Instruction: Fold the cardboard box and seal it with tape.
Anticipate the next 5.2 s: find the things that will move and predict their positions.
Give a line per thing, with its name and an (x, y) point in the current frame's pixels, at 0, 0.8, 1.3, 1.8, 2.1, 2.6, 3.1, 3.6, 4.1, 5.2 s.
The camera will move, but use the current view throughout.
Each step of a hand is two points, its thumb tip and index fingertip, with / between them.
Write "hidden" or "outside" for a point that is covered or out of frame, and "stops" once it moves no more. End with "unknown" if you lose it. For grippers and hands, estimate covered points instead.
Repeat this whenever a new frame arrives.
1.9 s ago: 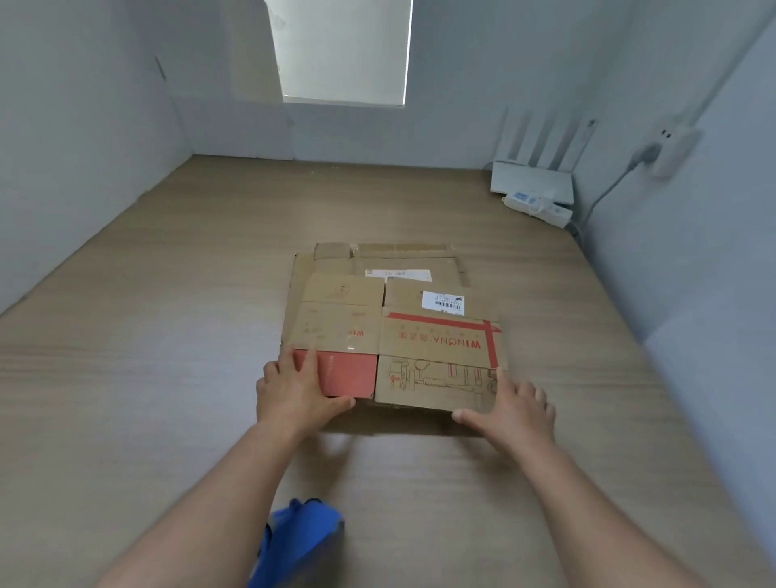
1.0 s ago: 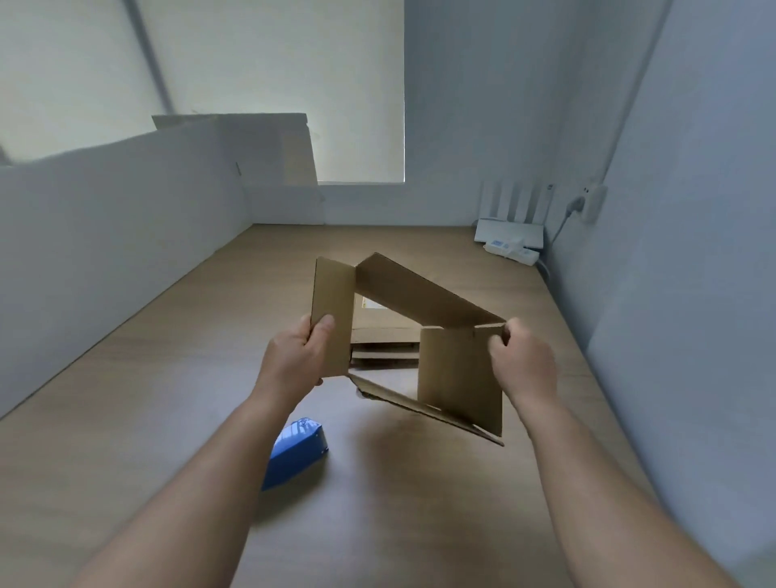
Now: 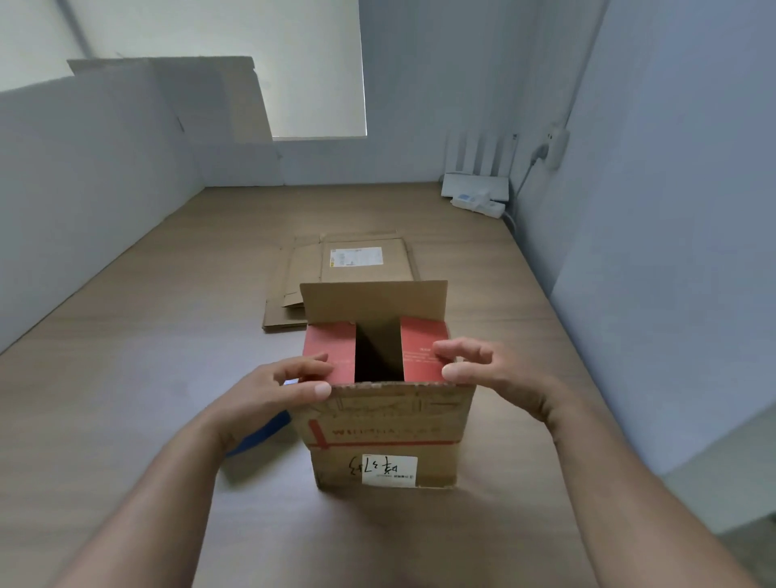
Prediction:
cardboard box with red print: (382, 390) (388, 406) (387, 403) (353, 406) (390, 452) (372, 431) (367, 425) (365, 426) (363, 426) (373, 436)
blue tape dispenser: (261, 433) (261, 433) (261, 433) (261, 433) (261, 433) (261, 433) (261, 433) (243, 403) (239, 376) (331, 384)
left hand: (345, 383)/(344, 371) (339, 371)/(311, 352) (318, 356)/(331, 362) (280, 363)/(294, 368) (318, 408)/(332, 412) (309, 385)/(315, 385) (349, 398)/(333, 363) (263, 405)/(234, 408) (248, 378)/(223, 393) (341, 388)/(333, 381)
right hand: (437, 371)/(425, 344) (434, 338)/(429, 330) (440, 359)/(437, 337) (402, 358)/(399, 336) (432, 404)/(430, 383) (406, 383)/(413, 361) (399, 393)/(403, 371) (405, 403)/(407, 385) (400, 397)/(406, 392) (397, 371)/(390, 383)

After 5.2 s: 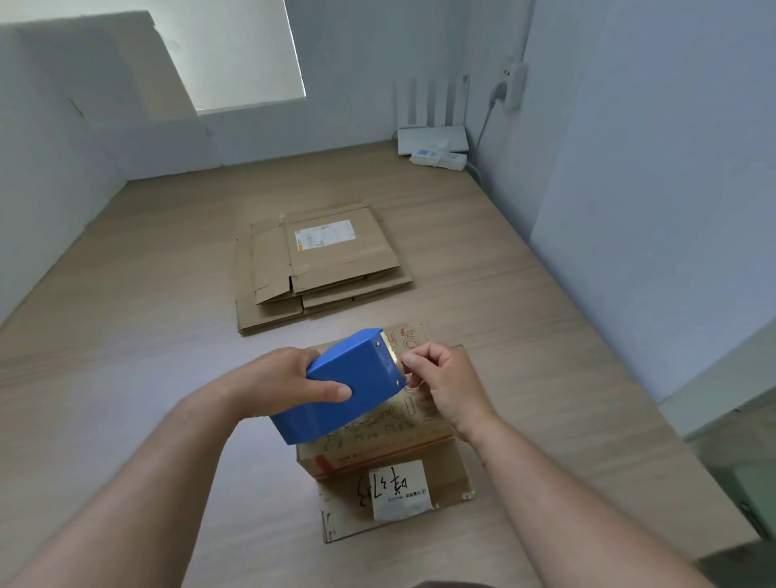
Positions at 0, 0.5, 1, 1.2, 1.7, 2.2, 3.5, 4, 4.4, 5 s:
cardboard box with red print: (388, 434) (388, 434) (388, 434) (388, 434) (388, 434) (388, 434) (388, 434) (373, 412) stops
blue tape dispenser: (342, 386) (312, 388) (328, 376) (335, 372) (331, 368) (338, 372) (309, 363) (201, 396) (189, 416) (165, 432)
left hand: (353, 387)/(339, 380) (339, 378)/(306, 381) (356, 361)/(320, 364) (363, 359)/(329, 360) (361, 354)/(324, 359) (364, 361)/(330, 358) (339, 355)/(309, 356) (213, 387)/(205, 401) (195, 408)/(193, 419) (170, 422)/(164, 435)
right hand: (406, 355)/(402, 368) (457, 355)/(455, 372) (459, 335)/(452, 347) (465, 339)/(455, 348) (459, 337)/(449, 349) (473, 353)/(461, 361) (436, 348)/(443, 371) (429, 350)/(436, 372) (422, 349)/(428, 372) (418, 350)/(424, 373)

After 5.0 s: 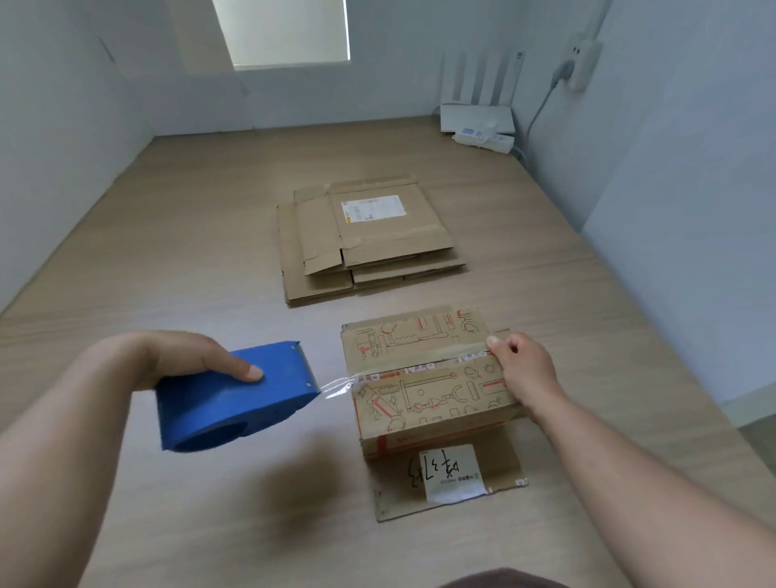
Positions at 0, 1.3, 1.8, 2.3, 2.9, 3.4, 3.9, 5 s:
cardboard box with red print: (432, 394) (431, 395) (434, 394) (425, 396) (429, 403) (461, 404) (454, 353) (431, 362)
blue tape dispenser: (236, 398) (265, 403) (265, 403) (265, 403) (265, 403) (265, 403) (265, 403) (361, 325)
left hand: (259, 389)/(237, 401) (323, 375)/(284, 341) (403, 366)/(350, 346) (394, 353)/(347, 387) (339, 393)/(369, 402) (471, 470)/(387, 388) (469, 401)/(392, 359) (379, 344)/(348, 336)
right hand: (491, 334)/(494, 358) (490, 333)/(494, 353) (485, 334)/(494, 359) (430, 351)/(492, 342) (465, 328)/(478, 337) (449, 329)/(505, 282) (456, 377)/(496, 328) (453, 363)/(472, 326)

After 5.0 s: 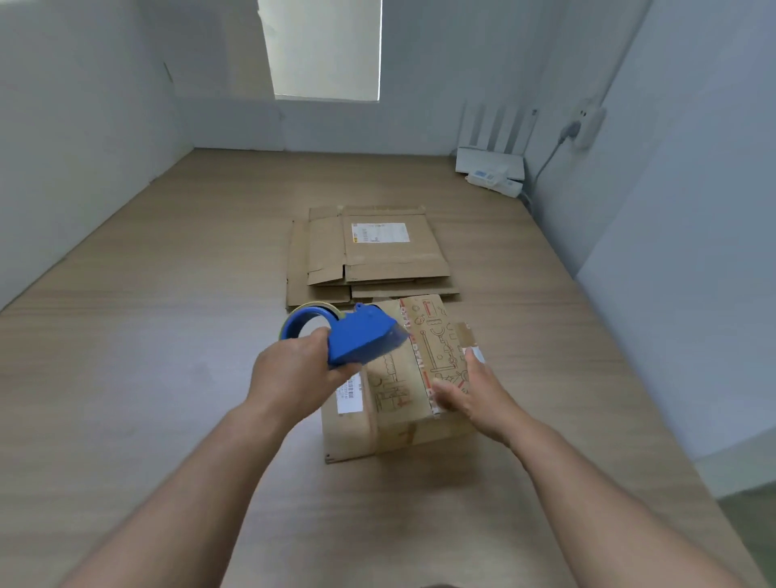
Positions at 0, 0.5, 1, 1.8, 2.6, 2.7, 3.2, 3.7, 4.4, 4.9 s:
cardboard box with red print: (406, 376) (425, 345) (425, 345) (425, 345) (425, 345) (424, 368) (411, 372) (407, 376) (413, 376) (422, 373)
blue tape dispenser: (348, 335) (417, 385) (412, 388) (290, 427) (305, 436) (307, 435) (288, 432) (271, 438) (283, 397) (278, 413)
left hand: (358, 351)/(331, 340) (424, 408)/(410, 369) (425, 403)/(399, 383) (341, 415)/(294, 423) (349, 421)/(311, 423) (350, 422)/(312, 424) (325, 421)/(292, 433) (314, 418)/(271, 427) (291, 406)/(274, 413) (395, 395)/(362, 386)
right hand: (426, 379)/(453, 349) (468, 362)/(465, 336) (472, 357)/(471, 359) (496, 396)/(495, 400) (486, 375)/(483, 394) (461, 385)/(465, 393) (463, 385)/(464, 390) (464, 384)/(463, 388) (461, 383)/(464, 386) (444, 377)/(459, 390)

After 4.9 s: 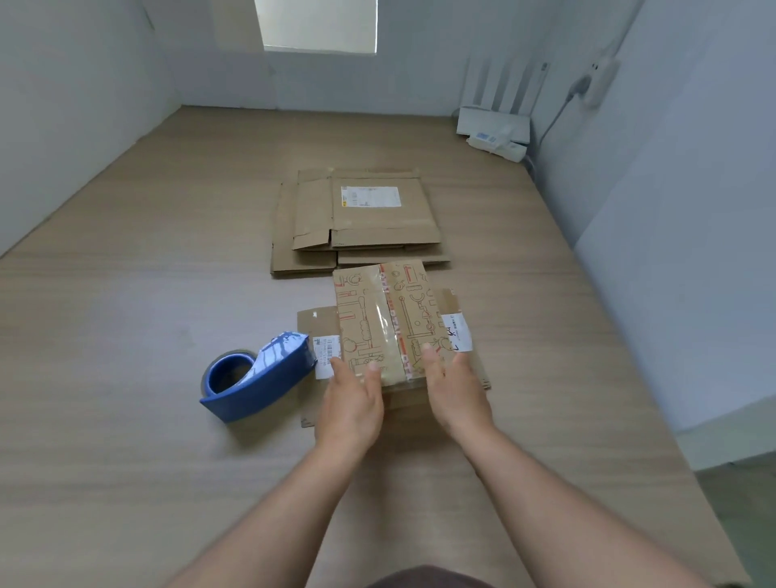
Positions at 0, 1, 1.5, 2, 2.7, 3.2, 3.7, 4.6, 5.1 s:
cardboard box with red print: (392, 337) (397, 338) (394, 337) (393, 338) (446, 381) (462, 364) (438, 349) (407, 330) (415, 318)
blue tape dispenser: (257, 377) (257, 377) (257, 377) (257, 377) (257, 377) (257, 377) (257, 377) (268, 358) (341, 344)
left hand: (372, 360)/(341, 351) (363, 392)/(359, 353) (339, 387)/(353, 383) (348, 390)/(351, 394) (405, 343)/(387, 330) (430, 369)/(383, 369) (452, 383)/(401, 358) (283, 379)/(258, 375) (340, 371)/(341, 350)
right hand: (422, 344)/(440, 357) (445, 376)/(468, 381) (451, 384)/(480, 393) (445, 381)/(457, 391) (514, 386)/(507, 329) (541, 325)/(549, 340) (485, 343)/(477, 335) (424, 345)/(443, 319) (415, 323)/(418, 291)

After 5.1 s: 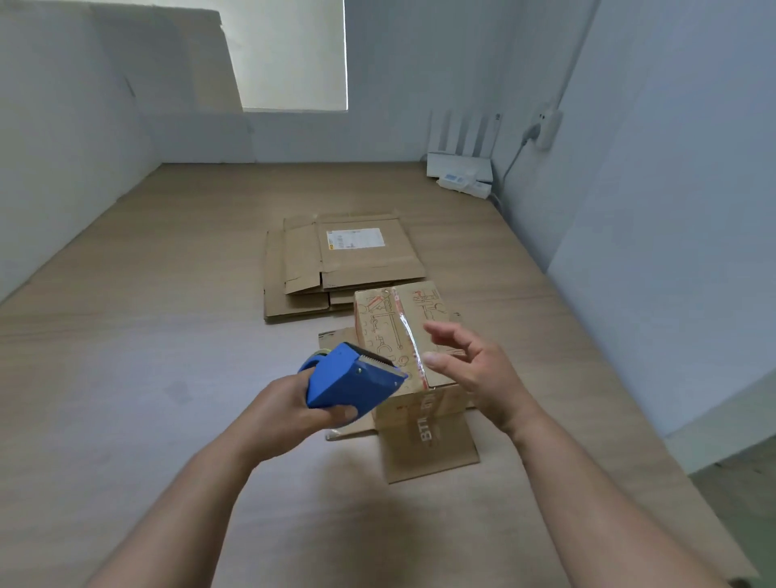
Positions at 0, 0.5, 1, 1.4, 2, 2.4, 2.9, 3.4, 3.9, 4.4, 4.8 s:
blue tape dispenser: (349, 382) (375, 399) (370, 391) (294, 399) (307, 404) (308, 405) (293, 399) (281, 403) (273, 395) (270, 406) (270, 406)
left hand: (351, 409)/(351, 387) (371, 425)/(374, 399) (389, 396)/(360, 394) (329, 396)/(293, 402) (343, 404)/(303, 402) (341, 404)/(306, 403) (320, 392)/(290, 400) (300, 399)/(283, 393) (282, 406)/(262, 402) (410, 368)/(353, 370) (392, 365)/(369, 370)
right hand: (419, 355)/(420, 325) (426, 351)/(426, 353) (438, 349)/(442, 353) (486, 369)/(488, 375) (478, 381)/(478, 385) (492, 372)/(492, 388) (461, 364)/(452, 372) (463, 362)/(453, 374) (462, 363)/(459, 370) (417, 366)/(469, 365) (452, 361)/(459, 381)

